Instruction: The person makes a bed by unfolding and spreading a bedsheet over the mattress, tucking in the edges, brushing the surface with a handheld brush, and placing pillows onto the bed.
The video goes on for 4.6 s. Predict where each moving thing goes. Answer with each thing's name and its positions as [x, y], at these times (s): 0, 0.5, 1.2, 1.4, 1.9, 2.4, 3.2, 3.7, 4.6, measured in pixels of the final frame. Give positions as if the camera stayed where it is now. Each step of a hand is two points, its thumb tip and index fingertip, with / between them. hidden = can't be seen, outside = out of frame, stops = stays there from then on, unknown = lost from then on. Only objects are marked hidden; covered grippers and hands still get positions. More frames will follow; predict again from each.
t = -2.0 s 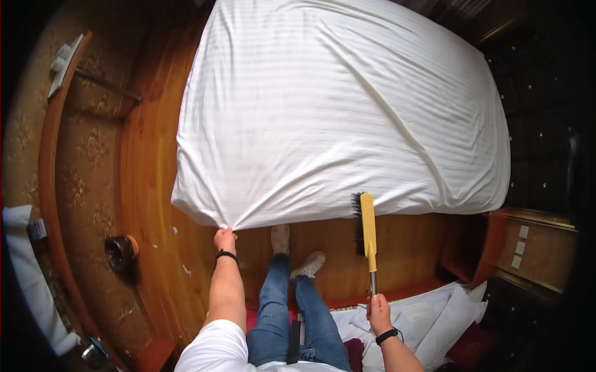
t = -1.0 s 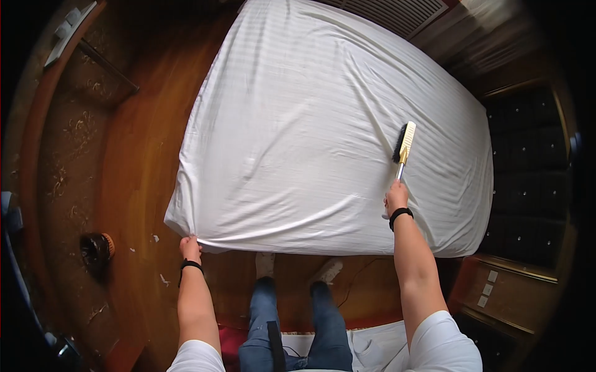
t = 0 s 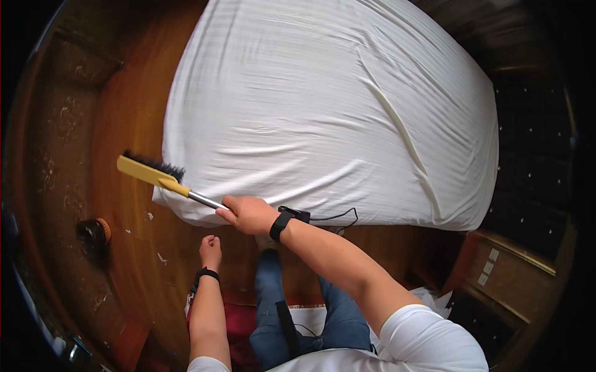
yellow bed brush with black bristles: [175, 187] [426, 267] [393, 340] [387, 338] [412, 301] [415, 279] [425, 285] [421, 296] [426, 289]
white striped bedsheet: [331, 116] [331, 116] [331, 116] [331, 116] [451, 176] [460, 194] [480, 206] [484, 212] [487, 217]
left hand: [216, 237]/[211, 236] [333, 230]/[340, 216] [404, 234]/[403, 231] [415, 227]/[413, 224] [427, 226]/[424, 222] [435, 236]/[434, 235] [461, 244]/[460, 240] [482, 222]/[484, 217] [480, 227]/[480, 227]
right hand: [228, 204]/[238, 204] [415, 275]/[407, 277] [382, 347]/[376, 350] [377, 347]/[371, 348] [411, 315]/[407, 316] [411, 302]/[408, 304] [420, 303]/[416, 306] [427, 311]/[424, 313] [434, 301]/[433, 303]

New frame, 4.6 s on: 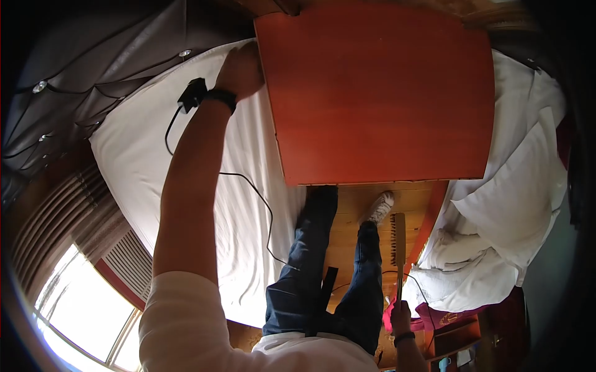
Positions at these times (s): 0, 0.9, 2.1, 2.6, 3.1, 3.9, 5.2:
yellow bed brush with black bristles: [400, 262] [287, 240] [180, 192] [272, 324] [287, 320] [255, 293] [203, 287]
white striped bedsheet: [219, 186] [272, 162] stops
left hand: [263, 66]/[263, 54] [287, 247]/[262, 228] [329, 298]/[331, 294] [338, 308]/[339, 302] [284, 322]/[285, 316] [267, 300]/[272, 291] [313, 324]/[314, 322]
right hand: [397, 300]/[395, 306] [338, 288]/[348, 283] [210, 201]/[220, 196] [277, 324]/[279, 318] [292, 323]/[293, 317] [272, 298]/[277, 291] [218, 290]/[226, 288]

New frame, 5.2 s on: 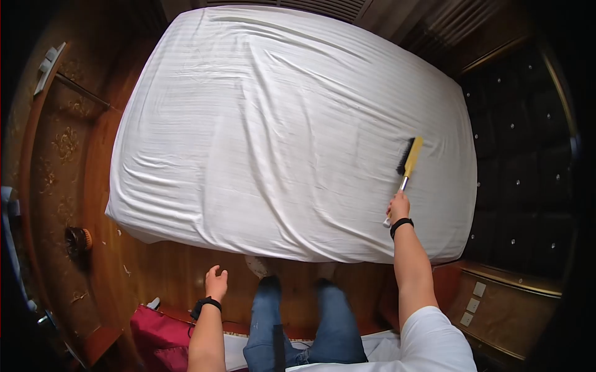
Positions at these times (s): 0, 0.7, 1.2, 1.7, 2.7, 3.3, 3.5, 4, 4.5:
yellow bed brush with black bristles: [408, 169] [203, 170] [128, 196] [134, 185] [323, 294] [337, 319] [342, 318] [117, 201] [93, 164]
white striped bedsheet: [293, 135] [293, 135] [293, 135] [191, 158] [245, 164] [282, 164] [280, 154] [280, 134] [280, 134]
left hand: [224, 271]/[217, 266] [181, 267]/[178, 266] [120, 230]/[121, 234] [114, 218]/[118, 220] [154, 214]/[155, 198] [150, 247]/[157, 220] [148, 252]/[153, 228] [79, 285]/[81, 276] [48, 238]/[51, 234]
right hand: [401, 190]/[393, 198] [243, 193]/[249, 193] [145, 215]/[154, 219] [143, 210]/[150, 215] [304, 307]/[294, 307] [328, 315]/[325, 312] [314, 325]/[304, 323] [116, 233]/[125, 241] [90, 191]/[97, 199]

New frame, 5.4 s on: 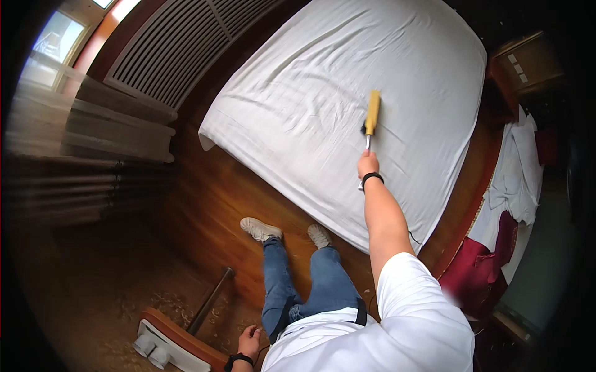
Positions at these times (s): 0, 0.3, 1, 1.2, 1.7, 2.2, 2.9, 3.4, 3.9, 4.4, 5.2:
yellow bed brush with black bristles: [370, 128] [265, 141] [313, 58] [291, 53] [248, 25] [306, 8] outside outside [282, 9] [215, 39] [205, 89]
left hand: [259, 330]/[256, 326] [197, 289]/[197, 284] [137, 160]/[139, 160] [144, 131]/[146, 133] [173, 49]/[179, 54] outside/[231, 4] outside outside outside [161, 9]/[176, 12] [111, 96]/[125, 97]
right hand: [360, 151]/[359, 158] [289, 167]/[296, 171] [295, 82]/[291, 93] [276, 71]/[275, 80] [245, 35]/[245, 45] [295, 17]/[294, 24] outside outside [281, 14]/[285, 23] [222, 43]/[226, 54] [199, 106]/[205, 118]

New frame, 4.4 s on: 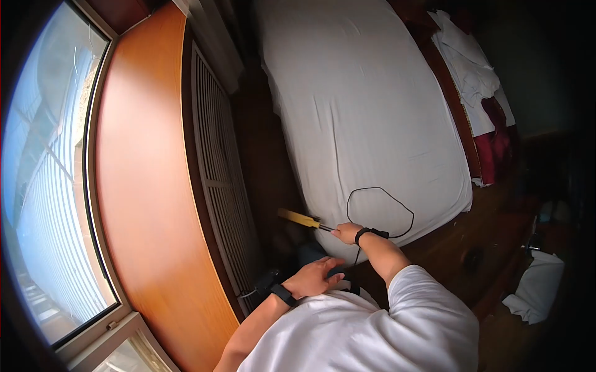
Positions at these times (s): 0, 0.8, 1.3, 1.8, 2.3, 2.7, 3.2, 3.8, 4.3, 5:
yellow bed brush with black bristles: [310, 222] [350, 256] [398, 260] [455, 215] [477, 201] [492, 200] [497, 214] [521, 189] [524, 184] [523, 138]
white striped bedsheet: [363, 116] [363, 116] [363, 116] [447, 168] [462, 159] [344, 75] stops
left hand: [342, 277]/[342, 261] [367, 334]/[366, 323] [412, 312]/[411, 305] [419, 276]/[412, 274] [451, 248]/[444, 247] [487, 232]/[481, 233] [481, 215]/[476, 214] [527, 199]/[527, 196] [529, 192]/[527, 189] [526, 147]/[524, 145]
right hand: [336, 224]/[342, 225] [366, 268]/[370, 267] [414, 279]/[412, 280] [460, 234]/[456, 237] [482, 220]/[480, 224] [495, 218]/[491, 221] [499, 229]/[497, 229] [527, 208]/[524, 210] [534, 199]/[532, 198] [534, 156]/[532, 156]

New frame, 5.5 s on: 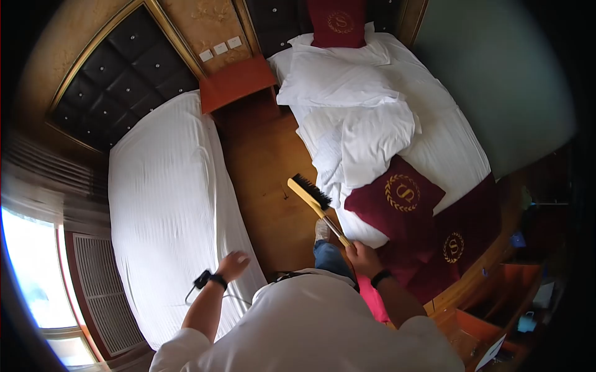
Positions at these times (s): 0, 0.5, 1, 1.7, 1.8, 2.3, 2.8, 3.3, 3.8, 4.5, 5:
yellow bed brush with black bristles: [318, 209] [249, 100] [224, 82] [230, 90] stops
white pillow: [337, 81] [337, 81] [337, 81] [337, 81] [337, 81] [325, 76] [340, 93] [290, 49] [188, 63] [144, 150] [163, 150]
left hand: [249, 263]/[247, 261] [229, 257]/[231, 260] [194, 171]/[197, 176] [208, 136]/[210, 141] [207, 133]/[207, 137] [196, 136]/[199, 137] [198, 144]/[202, 144] [194, 125]/[197, 125] [161, 99]/[172, 111] [109, 159]/[115, 156] [116, 156]/[123, 153]
right hand: [348, 248]/[352, 249] [275, 111]/[282, 111] [243, 80]/[248, 80] [269, 66]/[273, 62] [289, 62]/[295, 54] [308, 72]/[318, 71] [332, 96]/[340, 97] [308, 8]/[309, 16] [176, 39]/[182, 46] [219, 130]/[226, 131] [178, 111]/[177, 118]

